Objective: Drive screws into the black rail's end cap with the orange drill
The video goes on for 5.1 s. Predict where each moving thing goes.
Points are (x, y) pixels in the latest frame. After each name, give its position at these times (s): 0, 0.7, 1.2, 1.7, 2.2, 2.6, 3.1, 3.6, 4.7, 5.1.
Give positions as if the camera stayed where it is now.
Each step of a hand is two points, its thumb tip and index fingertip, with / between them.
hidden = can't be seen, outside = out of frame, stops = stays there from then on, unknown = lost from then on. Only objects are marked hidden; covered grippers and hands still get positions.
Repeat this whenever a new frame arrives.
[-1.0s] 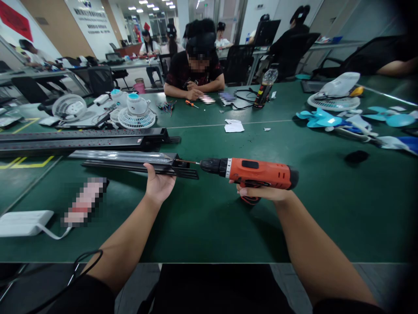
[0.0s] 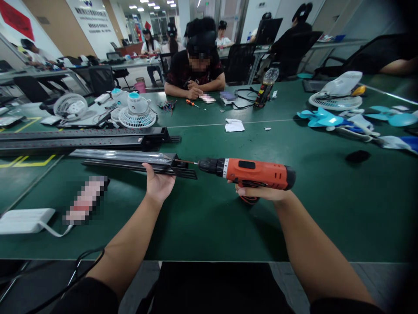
left hand: (143, 159)/(165, 152) (141, 159)/(166, 153) (142, 159)/(164, 152) (143, 159)/(164, 152) (143, 159)/(166, 153) (143, 158)/(166, 153) (144, 157)/(165, 153) (144, 157)/(166, 153) (150, 158)/(164, 154) (162, 162)/(166, 155)
right hand: (237, 191)/(231, 182) (239, 192)/(231, 185) (239, 190)/(231, 183) (237, 192)/(232, 186) (239, 193)/(243, 191) (238, 195)/(230, 188) (239, 194)/(229, 184) stops

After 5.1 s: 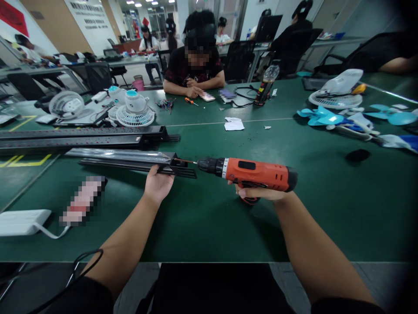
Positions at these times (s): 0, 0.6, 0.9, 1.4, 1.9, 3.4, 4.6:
left hand: (161, 161)/(164, 154) (162, 165)/(159, 165) (163, 166)/(156, 172) (163, 165)/(157, 170) stops

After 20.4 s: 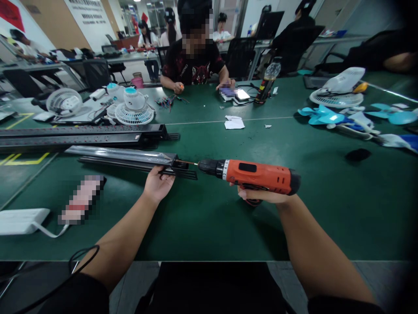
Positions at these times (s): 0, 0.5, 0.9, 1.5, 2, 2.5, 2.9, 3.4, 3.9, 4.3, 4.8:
right hand: (239, 193)/(233, 187) (238, 193)/(232, 187) (238, 193)/(234, 189) (238, 193)/(234, 189) (238, 195)/(234, 189) (239, 195)/(236, 192) (238, 195)/(236, 192) (238, 196)/(241, 195) (239, 196)/(235, 191) stops

